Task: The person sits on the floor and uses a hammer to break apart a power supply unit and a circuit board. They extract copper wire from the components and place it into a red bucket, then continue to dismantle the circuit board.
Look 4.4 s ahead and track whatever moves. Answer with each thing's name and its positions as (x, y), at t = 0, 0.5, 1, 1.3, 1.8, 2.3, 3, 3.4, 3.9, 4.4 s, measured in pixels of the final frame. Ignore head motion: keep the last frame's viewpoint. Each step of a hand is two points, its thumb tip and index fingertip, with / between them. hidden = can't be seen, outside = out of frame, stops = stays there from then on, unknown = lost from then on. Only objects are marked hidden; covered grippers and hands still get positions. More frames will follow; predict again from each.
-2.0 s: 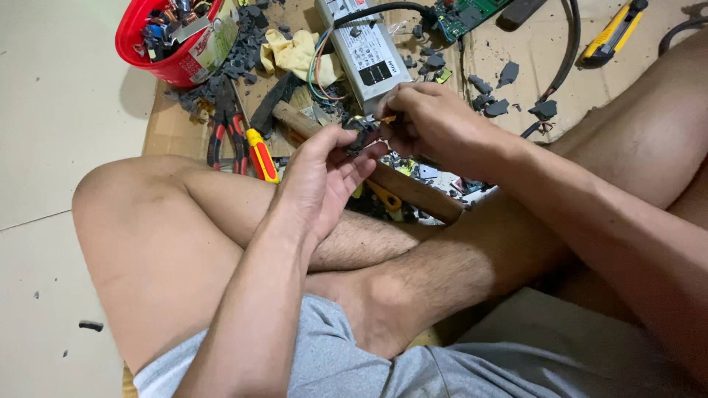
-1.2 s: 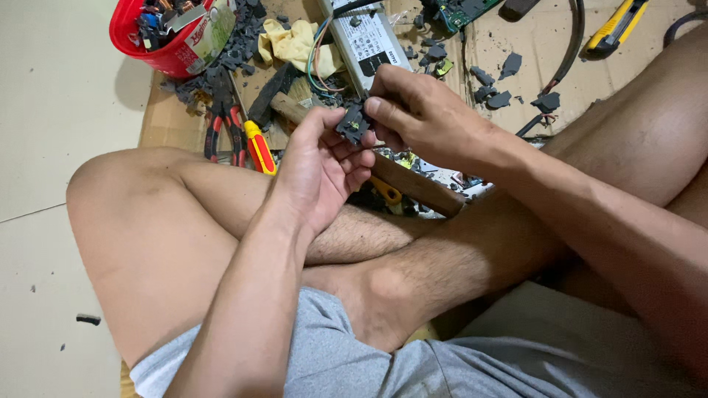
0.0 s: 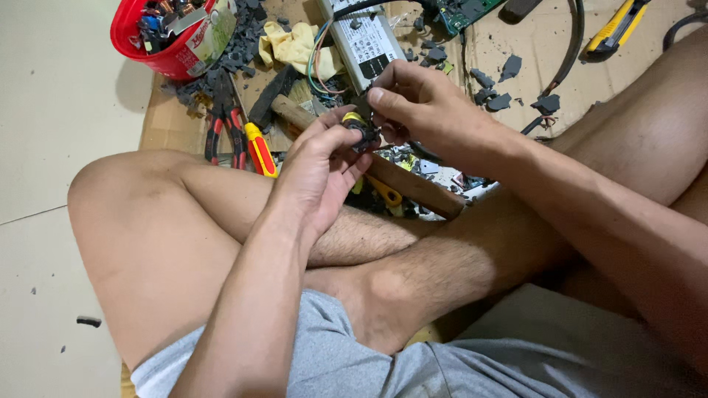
small transformer with copper winding: (360, 129) (353, 128) (352, 127) (348, 131) (340, 127) (352, 126) (351, 123) (352, 123) (347, 135) (356, 137)
small piece of copper wire: hidden (401, 98) (390, 73) hidden hidden hidden hidden hidden hidden hidden
strip of yellow tape: (352, 117) hidden hidden hidden hidden (348, 116) (348, 112) (349, 112) (345, 134) (355, 125)
left hand: (358, 133)/(350, 106) (353, 135)/(345, 116) (352, 135)/(339, 123) (349, 132)/(340, 119) (345, 129)/(339, 125) (363, 125)/(349, 112) (349, 123)/(337, 106) (353, 127)/(337, 113) (364, 144)/(350, 119) (352, 118)/(346, 113)
right hand: (368, 94)/(377, 105) (408, 110)/(386, 89) (395, 97)/(395, 76) (382, 90)/(377, 94) (266, 33)/(295, 42) (357, 100)/(370, 133) (373, 103)/(365, 108) (375, 89)/(365, 98) (351, 116)/(365, 127) (362, 110)/(362, 142)

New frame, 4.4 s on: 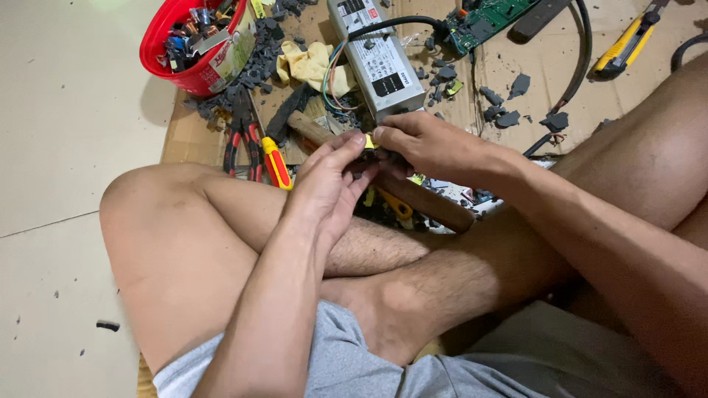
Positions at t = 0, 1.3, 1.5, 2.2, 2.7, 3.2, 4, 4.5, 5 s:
small transformer with copper winding: (370, 153) (368, 146) (367, 143) (375, 142) (374, 146) (356, 136) (361, 137) (371, 149) (365, 148)
strip of yellow tape: (368, 142) (373, 133) (371, 132) (382, 131) (377, 139) (364, 125) (368, 127) (378, 140) (395, 143)
left hand: (366, 135)/(359, 130) (370, 125)/(371, 132) (365, 121)/(372, 136) (367, 133)/(370, 124) (373, 125)/(376, 129) (341, 124)/(358, 136) (353, 132)/(363, 128) (372, 129)/(367, 132) (373, 125)/(371, 136)
right hand: (376, 128)/(375, 158) (382, 122)/(383, 142) (384, 118)/(386, 133) (382, 91)/(371, 123) (372, 124)/(374, 146) (384, 115)/(375, 127) (400, 109)/(386, 123) (370, 131)/(373, 158) (377, 126)/(370, 145)

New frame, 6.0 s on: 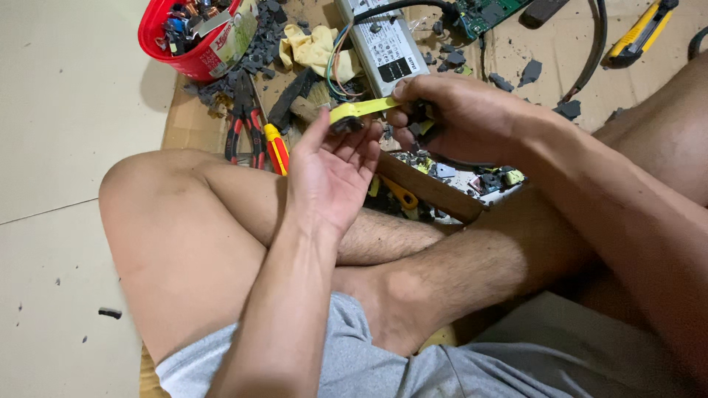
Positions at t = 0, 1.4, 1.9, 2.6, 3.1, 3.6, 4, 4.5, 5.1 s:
small transformer with copper winding: (346, 118) (376, 134) (367, 128) (356, 118) (363, 158) (381, 134) (356, 125) (385, 139) (370, 139)
strip of yellow tape: (367, 107) (380, 126) (386, 108) (392, 108) (396, 147) (393, 125) (391, 118) (411, 110) (409, 99)
left hand: (327, 110)/(350, 113) (371, 114)/(374, 122) (351, 118)/(363, 121) (343, 118)/(353, 111) (371, 124)/(374, 122) (366, 118)/(371, 120) (342, 117)/(353, 116) (381, 128)/(381, 125) (356, 135)/(377, 124)
right hand: (392, 95)/(397, 102) (386, 112)/(379, 132) (392, 91)/(414, 101) (413, 95)/(430, 98) (372, 118)/(390, 147) (388, 113)/(419, 135) (396, 111)/(414, 127) (406, 88)/(405, 103) (419, 69)/(422, 85)

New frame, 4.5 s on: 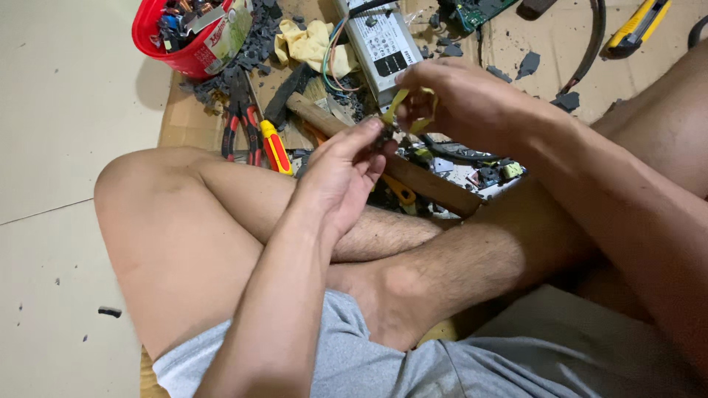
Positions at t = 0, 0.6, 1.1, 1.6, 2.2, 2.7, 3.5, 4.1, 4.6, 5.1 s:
small transformer with copper winding: (382, 134) (366, 135) (362, 135) (358, 126) (382, 134) (370, 139) (383, 132) (382, 126) (310, 114) outside
strip of yellow tape: (407, 104) (405, 93) (421, 81) (423, 85) (414, 108) (438, 98) (494, 94) stops
hammer with wooden handle: (385, 164) (385, 164) (385, 164) (385, 164) (385, 164) (385, 164) (385, 164) (385, 164) (385, 164) (357, 134)
left hand: (377, 123)/(377, 120) (352, 131)/(373, 119) (346, 131)/(369, 114) (348, 108)/(355, 113) (410, 128)/(383, 123) (370, 116)/(377, 123) (397, 133)/(387, 125) (389, 129)/(372, 120) (302, 91)/(305, 101) (276, 88)/(282, 89)
right hand: (402, 81)/(401, 97) (415, 62)/(418, 79) (434, 36)/(426, 55) (425, 56)/(418, 68) (413, 74)/(412, 83) (428, 67)/(419, 89) (388, 109)/(385, 120) (375, 103)/(374, 131) (385, 100)/(391, 143) (377, 160)/(396, 156)

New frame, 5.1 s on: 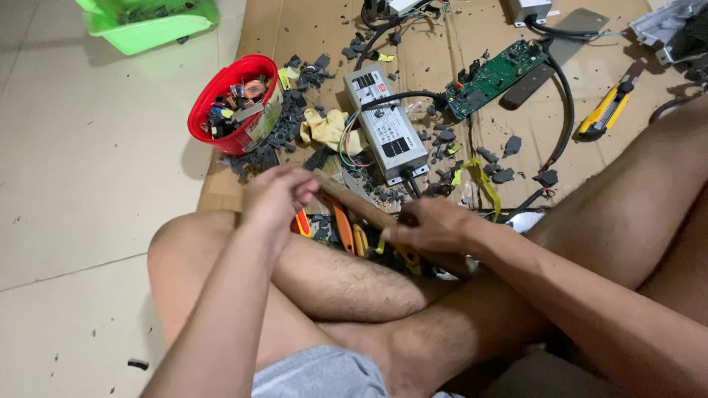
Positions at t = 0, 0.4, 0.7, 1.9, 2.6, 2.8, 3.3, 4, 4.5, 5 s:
hammer with wooden handle: (368, 212) (362, 216) (348, 193) (306, 209) (308, 212) (313, 218) (315, 228) (321, 227) (329, 222) (350, 220)
green circuit board with black cables: (494, 78) (494, 78) (494, 78) (505, 65) (432, 124) (423, 156) (426, 155) (442, 148) (446, 141) (459, 140)
screwdriver with clear amber handle: hidden hidden hidden (359, 222) (359, 222) (359, 222) (359, 222) (359, 222) (359, 222) (366, 198)
left hand: (302, 172)/(307, 172) (314, 165)/(321, 174) (361, 173)/(347, 191) (316, 188)/(321, 192) (313, 183)/(321, 190) (316, 184)/(324, 193) (321, 190)/(320, 193) (325, 191)/(326, 201) (330, 190)/(313, 183) (363, 207)/(361, 205)
right hand: (384, 229)/(401, 224) (376, 231)/(396, 241) (356, 221)/(376, 241) (425, 116)/(442, 99) (399, 185)/(402, 186) (389, 248)/(405, 265) (413, 186)/(413, 197) (437, 175)/(436, 178) (441, 164)/(444, 167) (446, 179)/(455, 178)

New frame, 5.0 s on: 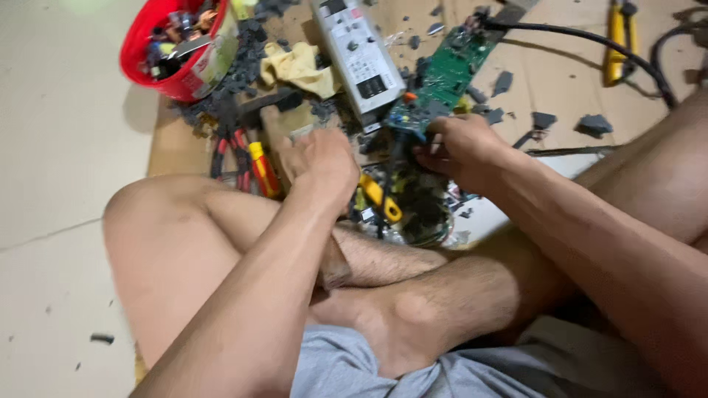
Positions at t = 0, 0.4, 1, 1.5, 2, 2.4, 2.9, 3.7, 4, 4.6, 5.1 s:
green circuit board with black cables: (442, 77) (433, 70) (395, 78) (386, 82) (385, 75) (406, 67) (415, 110) (400, 147) stops
screwdriver with clear amber handle: (337, 150) (342, 125) (326, 134) (338, 148) (336, 143) (341, 129) (327, 95) (356, 144) (354, 140) (345, 137) (347, 140)
left hand: (336, 162)/(335, 160) (340, 149)/(327, 132) (338, 136)/(331, 136) (343, 150)/(337, 159) (346, 147)/(336, 151) (362, 138)/(350, 142) (339, 98)/(333, 96) (359, 167)/(361, 144) (358, 166)/(354, 134) (344, 168)/(348, 137) (348, 176)/(351, 140)
right hand: (428, 125)/(438, 125) (418, 110)/(423, 106) (394, 136)/(395, 130) (395, 103)/(355, 65) (375, 108)/(357, 58) (378, 73)/(390, 42) (379, 96)/(398, 101) (389, 120)/(394, 117) stops

